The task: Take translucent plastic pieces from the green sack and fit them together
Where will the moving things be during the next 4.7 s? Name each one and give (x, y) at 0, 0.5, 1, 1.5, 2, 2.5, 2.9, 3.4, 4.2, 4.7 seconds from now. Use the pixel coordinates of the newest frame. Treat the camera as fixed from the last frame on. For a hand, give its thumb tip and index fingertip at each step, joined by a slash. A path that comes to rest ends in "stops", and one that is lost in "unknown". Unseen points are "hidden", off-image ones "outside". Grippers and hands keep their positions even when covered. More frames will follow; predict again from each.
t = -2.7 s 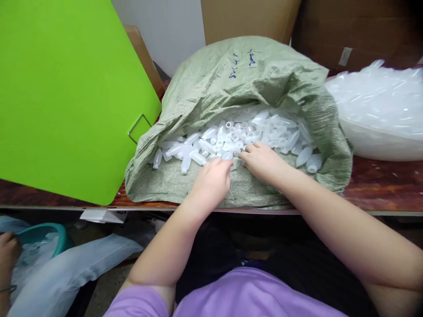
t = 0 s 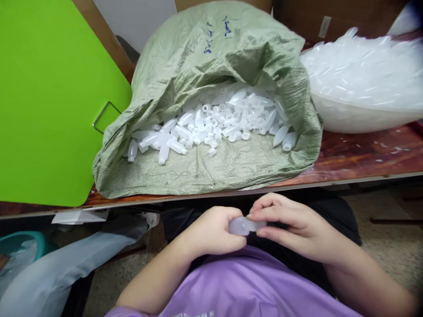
translucent plastic bottle: (240, 226) (238, 244) (236, 232) (239, 240) (236, 217) hidden hidden hidden hidden hidden
small translucent plastic cap: (260, 225) (256, 231) (252, 236) (249, 240) hidden hidden hidden hidden hidden hidden
translucent plastic bottle: (163, 153) (163, 153) (163, 153) (163, 153) (163, 153) (163, 153) (176, 162) (200, 179) (218, 190) (216, 191)
small translucent plastic cap: (212, 152) (212, 152) (212, 152) (212, 152) (212, 152) (212, 152) (212, 154) (227, 189) (241, 199) (239, 200)
left hand: (241, 240)/(238, 238) (230, 266)/(232, 263) (238, 252)/(230, 245) (233, 258)/(231, 256) (246, 233)/(236, 230) (219, 205)/(225, 203) (166, 158)/(163, 153) (213, 184)/(205, 176) (228, 192)/(225, 188) (226, 193)/(222, 187)
right hand: (263, 230)/(248, 221) (255, 249)/(244, 251) (246, 231)/(244, 233) (245, 247)/(242, 239) (237, 205)/(236, 213) (241, 191)/(236, 193) (214, 161)/(214, 157) (228, 196)/(228, 191) (243, 198)/(240, 202) (241, 198)/(235, 193)

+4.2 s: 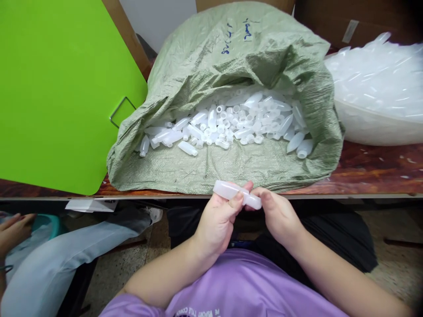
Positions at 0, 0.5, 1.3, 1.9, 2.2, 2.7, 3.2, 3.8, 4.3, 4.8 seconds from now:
translucent plastic bottle: (229, 191) (228, 192) (240, 219) hidden hidden hidden hidden hidden hidden hidden
translucent plastic bottle: (188, 148) (188, 148) (188, 148) (189, 151) (225, 180) (233, 220) (236, 222) (237, 223) (239, 231) (239, 221)
small translucent plastic cap: hidden hidden hidden hidden (243, 182) (247, 220) (248, 223) (250, 224) (251, 232) (248, 221)
left hand: (242, 194)/(237, 190) (239, 195)/(234, 189) (246, 228)/(243, 212) (185, 154)/(191, 145) (214, 184)/(221, 174) (231, 233)/(233, 232) (235, 229)/(236, 229) (236, 232)/(236, 232) (241, 243)/(234, 242) (246, 241)/(240, 226)
right hand: (256, 202)/(251, 206) (253, 202)/(246, 196) (269, 167)/(268, 166) (257, 150)/(253, 142) (244, 190)/(236, 173) (248, 225)/(239, 221) (251, 225)/(249, 226) (251, 223)/(250, 229) (241, 232)/(246, 232) (247, 224)/(246, 215)

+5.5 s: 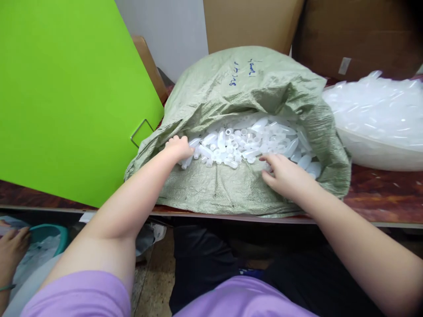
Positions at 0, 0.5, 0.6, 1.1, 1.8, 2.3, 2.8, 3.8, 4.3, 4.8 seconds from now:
small translucent plastic cap: (267, 166) (271, 185) (270, 188) (270, 189) (272, 189) (272, 192) (270, 191) (274, 184) (274, 211) (269, 265)
handful of translucent plastic bottles: hidden hidden hidden hidden hidden (166, 157) (165, 159) (155, 150) (245, 210) (255, 260)
left hand: (196, 148)/(185, 140) (179, 149)/(178, 141) (174, 155)/(178, 144) (163, 160)/(165, 143) (176, 162)/(163, 153) (173, 163)/(163, 156) (171, 167)/(167, 158) (159, 159)/(157, 151) (244, 216)/(248, 203) (257, 282)/(260, 264)
right hand: (263, 171)/(260, 161) (266, 189)/(264, 184) (265, 190)/(262, 185) (264, 192)/(262, 187) (265, 192)/(263, 188) (265, 194)/(262, 190) (264, 193)/(261, 190) (268, 188)/(266, 179) (273, 219)/(268, 204) (288, 278)/(268, 275)

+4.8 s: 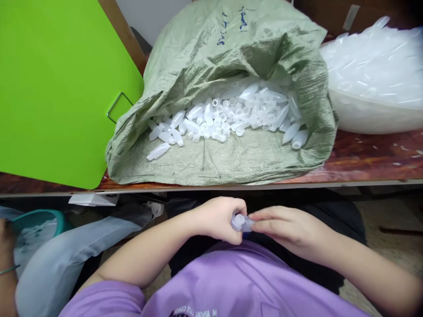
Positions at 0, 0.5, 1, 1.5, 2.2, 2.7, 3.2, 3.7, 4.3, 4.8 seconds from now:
small translucent plastic cap: (250, 225) (246, 242) (251, 216) (249, 218) (247, 217) (249, 222) hidden hidden hidden hidden
handful of translucent plastic bottles: (239, 222) (233, 234) (232, 216) (234, 217) (239, 216) (241, 221) (241, 206) (237, 210) (241, 233) (235, 232)
small translucent plastic cap: hidden hidden hidden hidden hidden hidden hidden (236, 134) (248, 228) (245, 229)
left hand: (239, 239)/(243, 225) (235, 253)/(245, 241) (237, 229)/(240, 219) (238, 229)/(241, 220) (241, 228)/(241, 219) (241, 229)/(240, 223) (242, 215)/(246, 204) (249, 224)/(244, 203) (253, 258)/(251, 222) (252, 254)/(240, 214)
right hand: (265, 233)/(248, 232) (261, 246)/(250, 254) (251, 219)/(247, 205) (251, 217)/(251, 224) (250, 216)/(248, 216) (245, 224)/(251, 229) (255, 201)/(253, 205) (234, 139)/(234, 132) (244, 234)/(239, 226) (248, 231)/(245, 225)

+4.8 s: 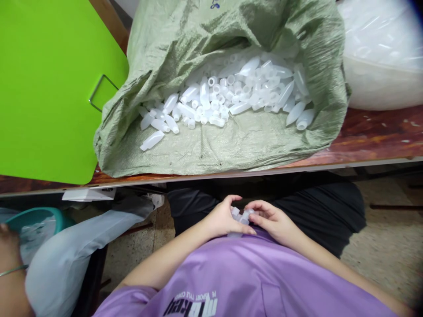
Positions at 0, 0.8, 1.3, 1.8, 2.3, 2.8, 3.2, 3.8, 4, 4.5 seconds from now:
handful of translucent plastic bottles: (237, 217) (238, 218) (239, 214) (241, 219) (240, 207) hidden hidden hidden (220, 205) (221, 208)
small translucent plastic cap: (247, 215) (249, 221) (250, 217) (248, 222) (248, 202) hidden hidden hidden hidden hidden
small translucent plastic cap: hidden hidden hidden hidden hidden hidden (222, 123) (231, 162) (234, 206) (225, 213)
left hand: (255, 237)/(241, 200) (251, 239)/(243, 204) (256, 237)/(244, 197) (256, 238)/(247, 206) (254, 214)/(243, 191) (240, 182)/(239, 186) (230, 209)/(232, 208) (213, 209)/(219, 192) (213, 213)/(215, 191) (220, 214)/(215, 188)
right hand: (250, 216)/(246, 210) (249, 222)/(244, 218) (251, 216)/(248, 219) (249, 224)/(250, 228) (255, 201)/(250, 194) (272, 181)/(263, 178) (223, 129)/(222, 122) (233, 169)/(226, 162) (238, 211)/(231, 205) (229, 217)/(220, 213)

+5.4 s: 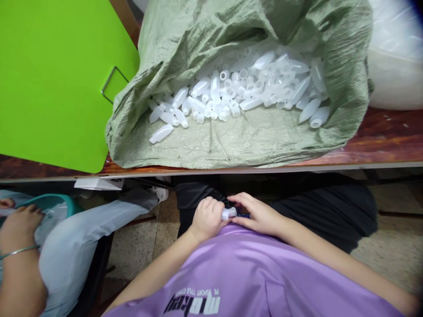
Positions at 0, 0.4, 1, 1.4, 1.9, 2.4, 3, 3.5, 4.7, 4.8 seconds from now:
handful of translucent plastic bottles: (224, 214) (225, 212) (225, 214) (238, 187) (239, 186) (235, 199) (237, 192) (242, 197) (243, 203) (244, 204)
small translucent plastic cap: (233, 212) (232, 211) (239, 196) (243, 188) hidden hidden hidden hidden hidden hidden
small translucent plastic cap: hidden hidden hidden hidden hidden (231, 111) (252, 192) (254, 199) (257, 205) hidden
left hand: (231, 215)/(221, 211) (233, 212)/(221, 210) (229, 213)/(221, 213) (243, 200)/(232, 183) (246, 192)/(241, 186) (240, 204)/(238, 193) (237, 181)/(244, 193) (242, 186)/(239, 198) (243, 196)/(238, 204) (243, 198)/(240, 206)
right hand: (232, 215)/(229, 209) (233, 212)/(235, 216) (229, 216)/(231, 215) (258, 190)/(253, 182) (273, 146)/(268, 143) (231, 116)/(231, 109) (264, 204)/(252, 202) (255, 197)/(260, 205) (251, 210)/(250, 201) (249, 209)/(254, 203)

